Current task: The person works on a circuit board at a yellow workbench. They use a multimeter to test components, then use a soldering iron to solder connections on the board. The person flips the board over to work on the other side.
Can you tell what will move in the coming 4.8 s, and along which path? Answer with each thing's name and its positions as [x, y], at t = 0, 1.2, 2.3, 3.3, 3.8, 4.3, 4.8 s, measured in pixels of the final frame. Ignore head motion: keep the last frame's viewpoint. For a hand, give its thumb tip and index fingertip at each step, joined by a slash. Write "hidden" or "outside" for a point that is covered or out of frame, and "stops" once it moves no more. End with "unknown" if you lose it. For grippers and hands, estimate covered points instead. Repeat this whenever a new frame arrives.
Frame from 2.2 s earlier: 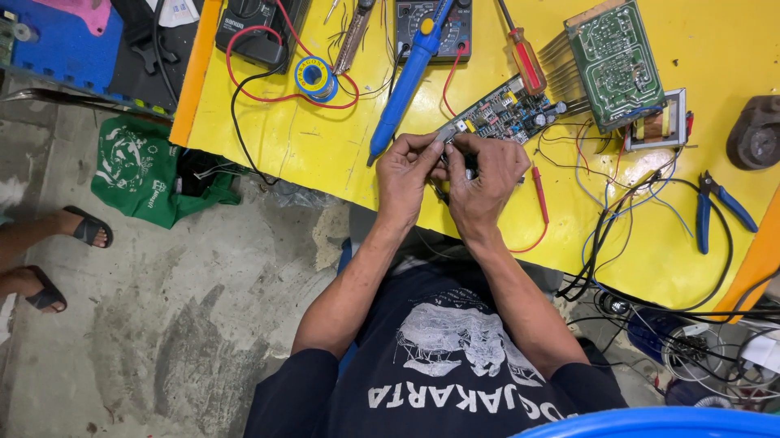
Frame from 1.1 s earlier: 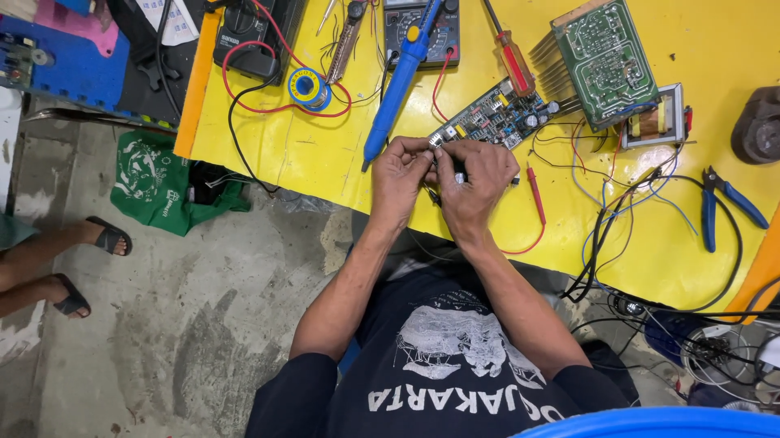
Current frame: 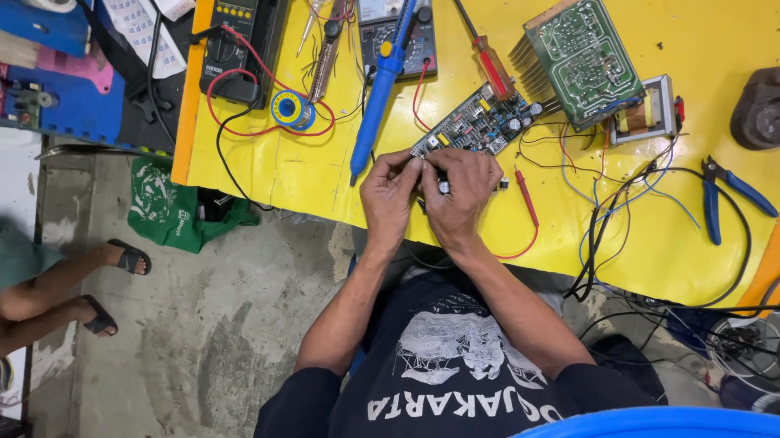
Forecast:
blue circuit board: [470, 130] [474, 127] [474, 138] [463, 145] [470, 137] stops
red-handled screwdriver: [483, 46] [483, 46] [483, 46] [483, 44] [530, 150] [503, 215] [504, 213]
right hand: [426, 158]/[429, 161] [426, 156]/[431, 158] [553, 202]/[553, 197] [481, 87]/[509, 54] [574, 184]/[569, 158] [537, 242]/[547, 228] [540, 239]/[548, 224]

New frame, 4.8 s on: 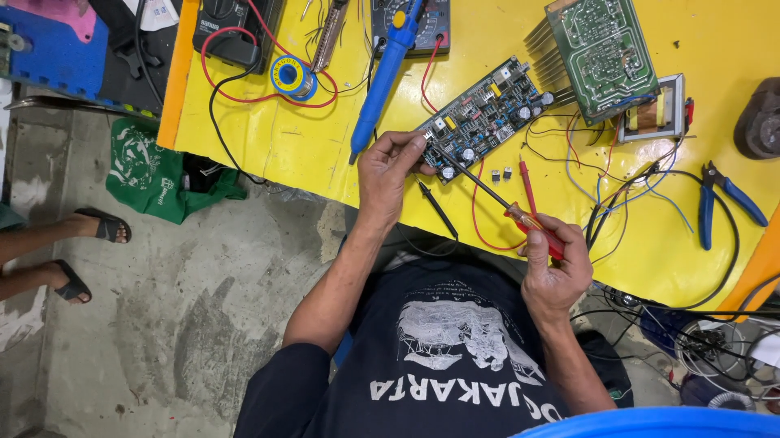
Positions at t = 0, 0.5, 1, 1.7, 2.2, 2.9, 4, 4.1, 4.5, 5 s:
right hand: [537, 231]/[546, 216] [533, 229]/[538, 216] [535, 233]/[537, 213] [521, 238]/[530, 220] [504, 244]/[515, 222] [499, 242]/[515, 224] [509, 236]/[522, 219] [509, 235]/[523, 218] [498, 240]/[509, 222] [502, 235]/[512, 219]

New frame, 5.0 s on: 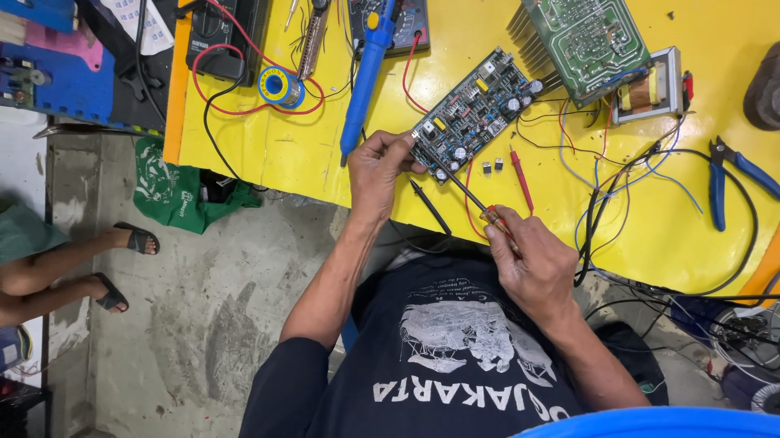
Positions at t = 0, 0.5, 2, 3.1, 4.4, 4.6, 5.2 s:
red-handled screwdriver: [479, 204] [479, 205] [481, 211] [481, 214] [499, 208] [491, 214] [490, 211]
left hand: [413, 140]/[412, 145] [420, 139]/[420, 135] [417, 142]/[424, 150] stops
right hand: [488, 228]/[497, 210] [489, 236]/[501, 215] [488, 234]/[500, 224] [496, 219]/[487, 237] [508, 232]/[518, 216] [498, 232]/[504, 217] [500, 228]/[504, 215]

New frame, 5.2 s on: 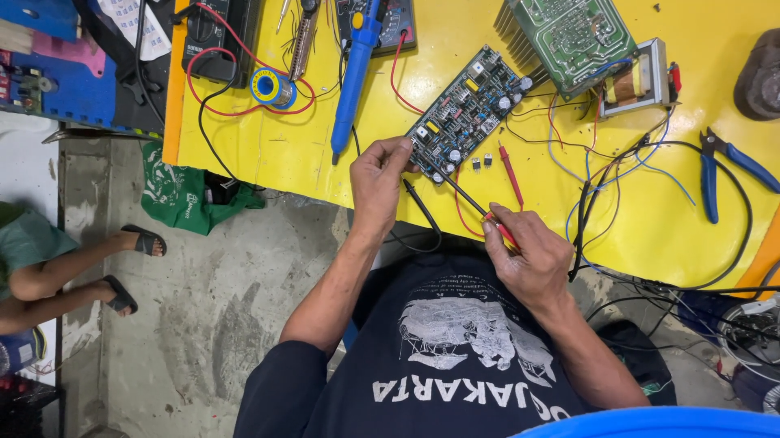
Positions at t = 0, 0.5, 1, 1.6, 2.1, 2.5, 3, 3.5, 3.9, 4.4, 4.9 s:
red-handled screwdriver: [475, 206] [474, 205] [472, 202] [476, 204] [491, 200] [487, 209] stops
left hand: [407, 145]/[412, 143] [406, 145]/[411, 146] [406, 145]/[412, 149] [411, 147]/[416, 150] [423, 146]/[418, 145] [423, 147]/[415, 146] [422, 145]/[416, 151] [421, 147]/[419, 153] stops
right hand: [485, 222]/[489, 209] [483, 223]/[489, 210] [483, 221]/[482, 213] [488, 224]/[490, 212] [502, 222]/[506, 201] [497, 228]/[502, 212] stops

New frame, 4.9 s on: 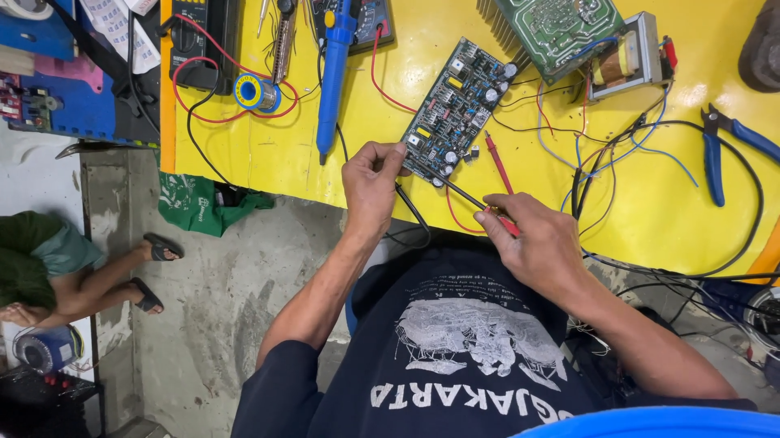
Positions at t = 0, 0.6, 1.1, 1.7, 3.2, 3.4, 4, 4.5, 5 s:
blue circuit board: [456, 111] [456, 112] [452, 111] [440, 114] [438, 128] [426, 155] [440, 160] stops
red-handled screwdriver: [474, 202] [517, 196] [533, 147] [533, 166] stops
left hand: [403, 146]/[407, 152] [405, 146]/[406, 153] [411, 165]/[400, 144] [402, 155]/[400, 144] [433, 144]/[450, 81] [444, 112]/[455, 63] [422, 115]/[425, 99] [432, 117]/[427, 106] [428, 116]/[419, 103]
right hand: [483, 216]/[484, 203] [517, 204]/[521, 188] [538, 177]/[545, 160] [425, 179]/[429, 140] [491, 148]/[475, 96] [505, 110]/[476, 89] [465, 80]/[460, 108] [443, 102]/[436, 78] [435, 104]/[438, 87]

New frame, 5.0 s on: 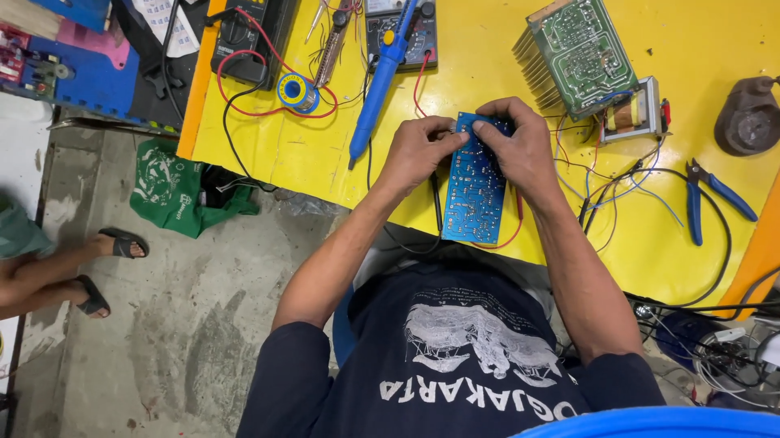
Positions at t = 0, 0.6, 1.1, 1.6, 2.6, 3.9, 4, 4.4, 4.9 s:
orange-handled soldering iron: hidden hidden hidden hidden hidden outside outside [701, 206] [554, 162]
thin strand of solder wire: hidden hidden hidden hidden [399, 174] [363, 181] [359, 177] [367, 170] [365, 173]
left hand: [468, 135]/[455, 123] [451, 145]/[432, 114] [276, 182]/[282, 190] [275, 200]/[280, 198] [352, 153]/[377, 159] [450, 136]/[452, 124] [453, 135]/[452, 123] [453, 133]/[448, 131] [458, 130]/[454, 138]
right hand: [475, 125]/[479, 110] [476, 126]/[480, 111] [477, 127]/[481, 112] [475, 127]/[478, 112] [545, 175]/[492, 164] outside outside [726, 241]/[719, 210] [574, 169]/[574, 157]

